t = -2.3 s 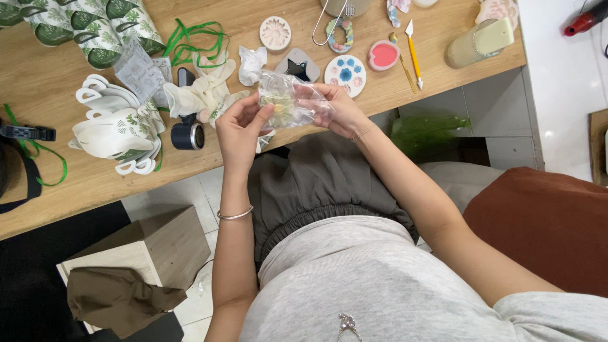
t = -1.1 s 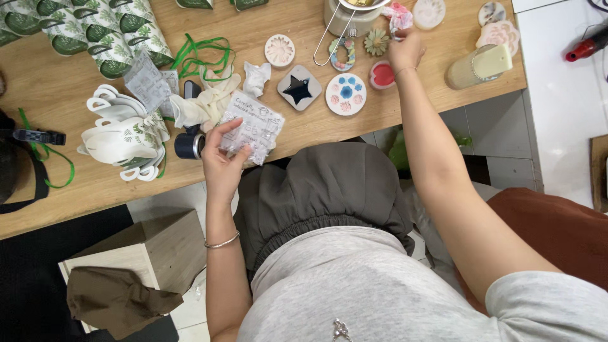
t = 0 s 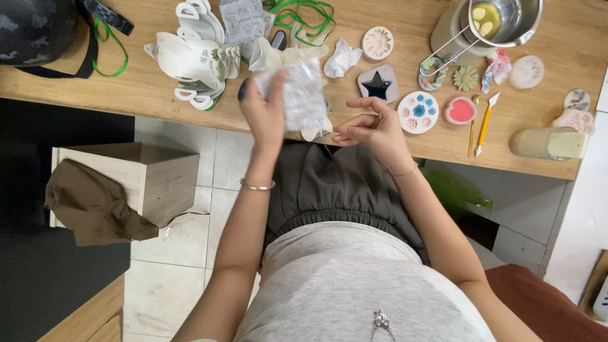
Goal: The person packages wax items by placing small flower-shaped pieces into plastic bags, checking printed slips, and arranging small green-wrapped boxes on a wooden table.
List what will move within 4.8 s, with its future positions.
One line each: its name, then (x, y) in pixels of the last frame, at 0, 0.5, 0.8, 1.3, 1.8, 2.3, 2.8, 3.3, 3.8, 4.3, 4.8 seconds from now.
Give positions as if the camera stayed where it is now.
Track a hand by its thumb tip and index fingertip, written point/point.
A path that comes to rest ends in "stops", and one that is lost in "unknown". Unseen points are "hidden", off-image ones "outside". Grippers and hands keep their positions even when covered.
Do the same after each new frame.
clear plastic bag with printed slip: (298, 95) (245, 13) stops
leaf-print paper gift box: (315, 127) (310, 111) (325, 111) (212, 56) (186, 70) (200, 62) stops
leaf-print paper gift box: hidden hidden hidden outside outside outside outside (340, 117) (336, 120) (338, 122) (337, 117)
green ribbon: hidden hidden hidden hidden outside outside outside (339, 115) (330, 112) (335, 114) (299, 79)
left hand: (282, 71)/(277, 73) outside (321, 130)/(314, 120) (191, 99)/(190, 85) (193, 96)/(180, 89) (217, 98)/(209, 88) (272, 109)/(273, 101) (338, 113)/(331, 108) (309, 100)/(309, 104) (333, 119)/(327, 102) (281, 68)/(269, 70)
right hand: (344, 131)/(347, 108) (333, 130)/(325, 113) (334, 124)/(332, 107) (239, 77)/(219, 32) (204, 85)/(193, 64) outside (383, 1)/outside (348, 116)/(344, 109) (342, 120)/(343, 111) (343, 121)/(343, 113) (342, 119)/(339, 110)

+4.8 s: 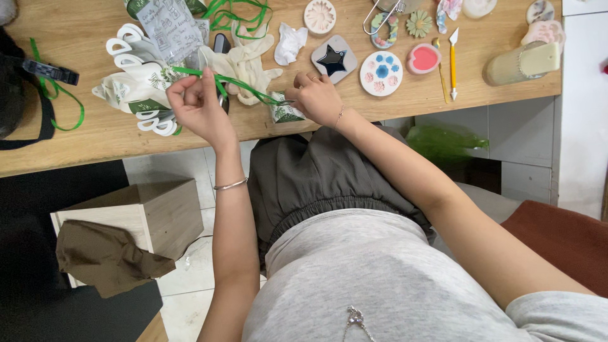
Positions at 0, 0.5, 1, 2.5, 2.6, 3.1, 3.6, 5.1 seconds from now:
leaf-print paper gift box: (287, 107) (283, 112) (290, 117) (276, 105) (274, 103) (278, 106) (282, 110) (281, 105)
green ribbon: (233, 84) (249, 93) (265, 99) hidden hidden (242, 19) stops
left hand: (213, 78)/(203, 83) (296, 124)/(280, 92) (300, 121)/(277, 104) (301, 122)/(271, 92) (297, 117)/(270, 91) (284, 112)/(275, 100) (290, 118)/(280, 99) (299, 127)/(272, 109)

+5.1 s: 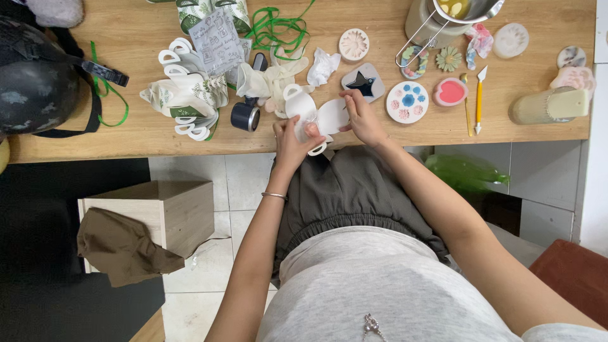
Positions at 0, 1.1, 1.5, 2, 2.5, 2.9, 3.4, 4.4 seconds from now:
leaf-print paper gift box: (313, 117) (318, 138) stops
clear plastic bag with printed slip: (310, 128) (333, 117) (331, 118) (333, 125) (322, 128) (327, 114) (351, 108) (362, 110)
small orange wax flower: (312, 129) (330, 118) hidden hidden hidden hidden hidden (356, 108)
left hand: (322, 139)/(297, 119) (303, 123)/(311, 100) (321, 119)/(324, 111) (318, 128)/(324, 109) (314, 134)/(313, 116) (330, 130)/(324, 108) (312, 113)/(321, 95) (332, 109)/(333, 98)
right hand: (347, 98)/(340, 96) (336, 97)/(334, 103) (344, 100)/(345, 99) (338, 125)/(333, 110) (332, 124)/(339, 99) (338, 111)/(347, 87) (385, 93)/(393, 86) (367, 127)/(368, 108)

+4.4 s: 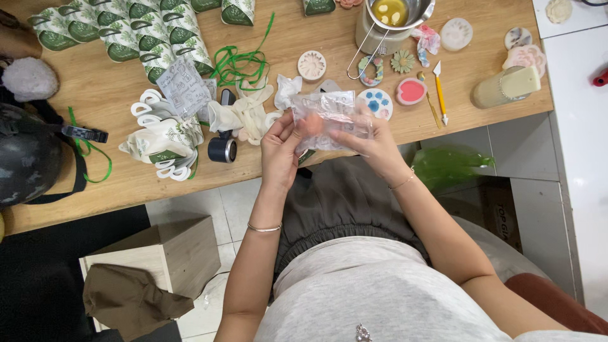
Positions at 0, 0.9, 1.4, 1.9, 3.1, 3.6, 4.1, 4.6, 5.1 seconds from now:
leaf-print paper gift box: (296, 153) (296, 153) (296, 153) (296, 153) (296, 153) (296, 153) (299, 153) (160, 145) (157, 152)
clear plastic bag with printed slip: (329, 121) (249, 139) (278, 133) (289, 111) (295, 130) (283, 135) (177, 96) (187, 93) (197, 90)
small orange wax flower: (311, 124) (437, 80) (455, 70) (452, 78) stops
left hand: (300, 125)/(300, 113) (232, 142)/(227, 137) (260, 141)/(249, 134) (287, 136)/(269, 119) (217, 98)/(196, 78) (257, 126)/(236, 91) (158, 99)/(140, 95) (177, 176)/(145, 164) (192, 185)/(141, 176)
right hand: (335, 136)/(333, 118) (423, 84)/(438, 74) (434, 76)/(458, 66) (306, 136)/(298, 125) (315, 118)/(321, 118) (300, 116)/(301, 118) (325, 168)/(313, 165) (199, 193)/(180, 186) (188, 180)/(174, 168)

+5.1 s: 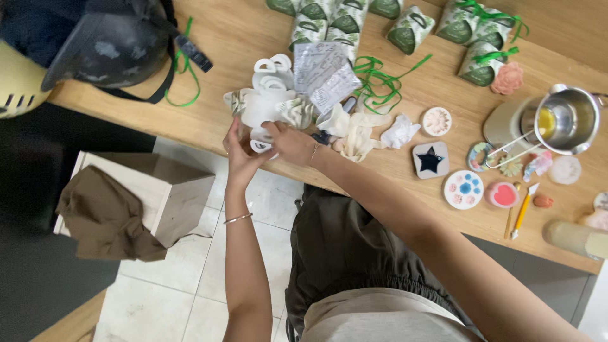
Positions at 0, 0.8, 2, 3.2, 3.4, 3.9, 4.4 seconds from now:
leaf-print paper gift box: (267, 105) (300, 91) stops
leaf-print paper gift box: (481, 65) (470, 59) (395, 162) (400, 163) (405, 168) (399, 157) (400, 158)
green ribbon: (495, 56) (477, 51) (403, 150) (405, 138) (432, 148) (455, 105) (409, 76)
left hand: (277, 151)/(240, 116) (321, 154)/(318, 147) (398, 166)/(397, 129) (412, 180)/(409, 139) (406, 177)/(399, 138) (392, 172)/(395, 144) (397, 170)/(395, 144)
right hand: (275, 144)/(271, 126) (483, 57)/(483, 45) (397, 163)/(403, 156) (411, 151)/(418, 150) (455, 131)/(454, 134) (462, 90)/(447, 92) (414, 66)/(409, 69)

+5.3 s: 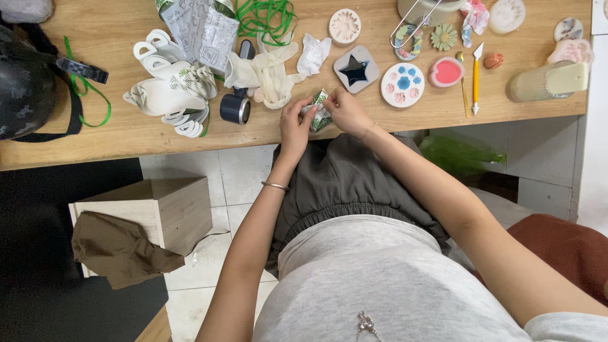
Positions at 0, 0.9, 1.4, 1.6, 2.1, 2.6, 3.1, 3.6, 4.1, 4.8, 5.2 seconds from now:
leaf-print paper gift box: (318, 112) (318, 115) (316, 112) (319, 109) (314, 126) stops
clear plastic bag with printed slip: hidden (318, 112) (311, 119) (308, 113) (314, 92) (335, 95) (333, 101) (316, 106) (331, 101) (288, 96) (312, 97)
pale yellow wax daisy: hidden hidden (312, 119) (308, 113) (321, 105) (337, 95) (324, 102) (307, 106) (326, 100) (450, 64) (470, 38)
left hand: (316, 108)/(310, 99) (308, 118)/(306, 104) (320, 130)/(300, 111) (315, 125)/(300, 109) (309, 95)/(298, 87) (323, 102)/(320, 107) (312, 103)/(306, 108) (296, 108)/(291, 107) (311, 100)/(309, 101) (278, 117)/(251, 88) (300, 118)/(295, 88)
right hand: (324, 103)/(330, 105) (330, 102)/(331, 98) (349, 96)/(344, 93) (354, 96)/(350, 91) (313, 108)/(315, 79) (328, 110)/(325, 90) (348, 99)/(342, 81) (335, 104)/(335, 99) (349, 98)/(338, 88) (458, 74)/(458, 74) (472, 43)/(476, 47)

